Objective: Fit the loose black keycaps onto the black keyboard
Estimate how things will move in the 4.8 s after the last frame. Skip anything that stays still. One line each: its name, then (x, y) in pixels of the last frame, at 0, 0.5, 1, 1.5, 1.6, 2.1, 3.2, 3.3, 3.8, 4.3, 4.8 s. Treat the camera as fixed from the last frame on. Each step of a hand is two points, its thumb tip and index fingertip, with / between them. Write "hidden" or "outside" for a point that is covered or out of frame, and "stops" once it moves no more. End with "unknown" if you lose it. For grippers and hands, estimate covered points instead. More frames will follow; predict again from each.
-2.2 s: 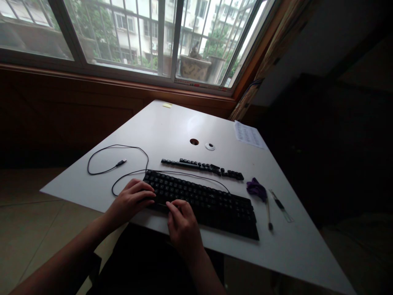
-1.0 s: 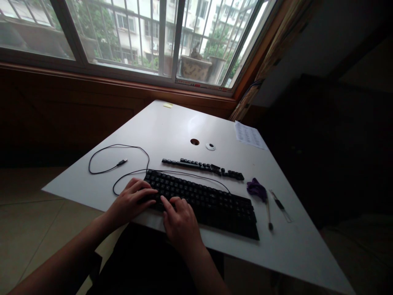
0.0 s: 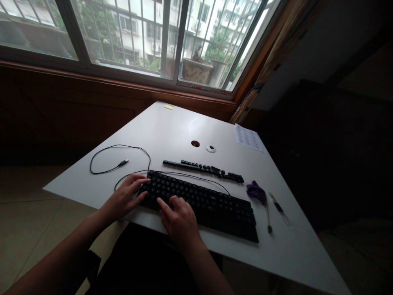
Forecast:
small black keycap: (183, 161) (183, 161) (183, 161) (183, 161) (183, 161) (183, 162) (167, 166) (164, 174) (162, 197) (164, 200) (153, 196)
left hand: (146, 192)/(151, 181) (144, 189)/(150, 182) (156, 166)/(159, 167) (181, 159)/(181, 158) (182, 160)/(182, 159) (183, 162)/(182, 160) (165, 168)/(165, 166) (162, 176)/(162, 173) (160, 198)/(163, 197) (161, 200)/(163, 198) (150, 194)/(153, 193)
right hand: (163, 212)/(158, 199) (163, 214)/(159, 198) (163, 213)/(159, 198) (163, 214)/(159, 199) (163, 214)/(159, 199) (163, 214)/(161, 201) (167, 215)/(163, 206) (169, 215)/(165, 207) (191, 214)/(187, 205) stops

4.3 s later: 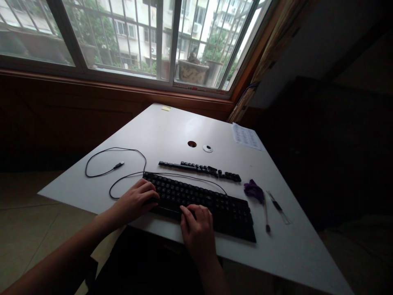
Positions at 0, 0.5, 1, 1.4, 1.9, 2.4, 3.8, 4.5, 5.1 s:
small black keycap: (158, 202) (147, 198) (151, 202) hidden hidden hidden hidden hidden hidden
left hand: (156, 201)/(158, 199) (144, 196)/(147, 195) (145, 201)/(153, 198) (147, 207)/(159, 202) (146, 205)/(157, 202) (146, 205)/(156, 204) (146, 205)/(155, 204) (147, 205)/(155, 205) (142, 196)/(146, 190)
right hand: (186, 215)/(181, 207) (186, 216)/(181, 207) (186, 216)/(182, 208) (186, 216)/(182, 207) (186, 216)/(182, 207) (172, 215)/(166, 204) (168, 214)/(160, 200) stops

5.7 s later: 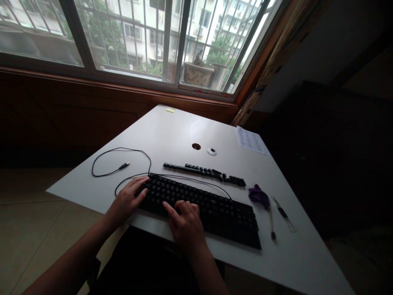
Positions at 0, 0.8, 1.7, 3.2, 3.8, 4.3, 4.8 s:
left hand: (146, 190)/(150, 180) (150, 194)/(153, 180) (157, 202)/(163, 185) (158, 205)/(165, 189) (159, 190)/(167, 180) (182, 165)/(186, 165) (182, 166)/(187, 165)
right hand: (172, 216)/(164, 203) (176, 214)/(170, 203) (190, 218)/(195, 200) (190, 217)/(195, 199) (190, 218)/(196, 200) (193, 219)/(197, 203) (192, 219)/(197, 203)

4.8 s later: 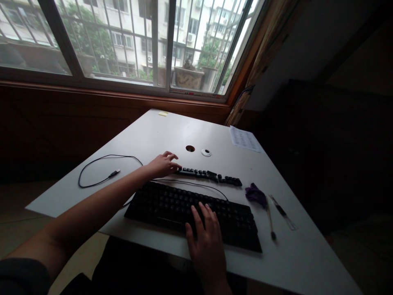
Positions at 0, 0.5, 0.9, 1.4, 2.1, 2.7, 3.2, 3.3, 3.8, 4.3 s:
small black keycap: (180, 169) (178, 169) (174, 165) (174, 166) (170, 177) (160, 210) stops
left hand: (176, 170)/(181, 168) (172, 171)/(180, 168) (167, 165)/(176, 163) (173, 165)/(175, 164) (168, 179)/(170, 176) (157, 212)/(160, 209) stops

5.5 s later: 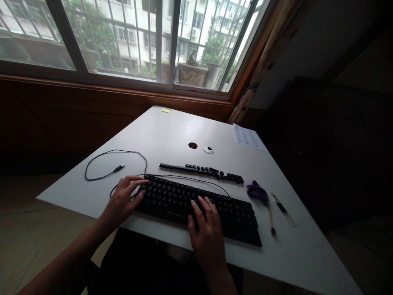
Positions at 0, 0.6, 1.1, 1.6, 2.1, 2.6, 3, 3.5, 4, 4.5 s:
right hand: (192, 217)/(191, 202) (169, 201)/(173, 183) (170, 199)/(174, 181) (169, 200)/(173, 183) (170, 202)/(174, 183) (169, 201)/(173, 183) (170, 201)/(174, 183) (174, 199)/(176, 182) (194, 173)/(188, 164) (190, 172)/(186, 163)

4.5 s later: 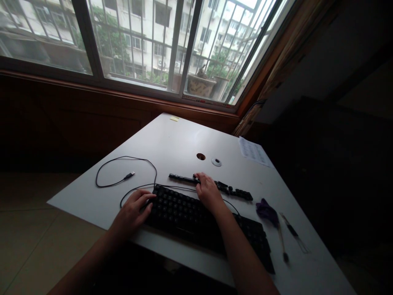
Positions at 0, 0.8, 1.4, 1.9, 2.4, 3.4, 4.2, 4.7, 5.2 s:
small black keycap: (195, 176) (194, 172) (189, 203) (183, 222) (182, 221) (182, 223) (186, 222) (183, 225) (181, 226)
right hand: (199, 184)/(195, 175) (195, 174)/(192, 171) (193, 205)/(189, 201) (187, 226)/(184, 222) (185, 224)/(181, 221) (186, 225)/(181, 223) (190, 224)/(186, 220) (187, 226)/(181, 225) (186, 226)/(179, 225)

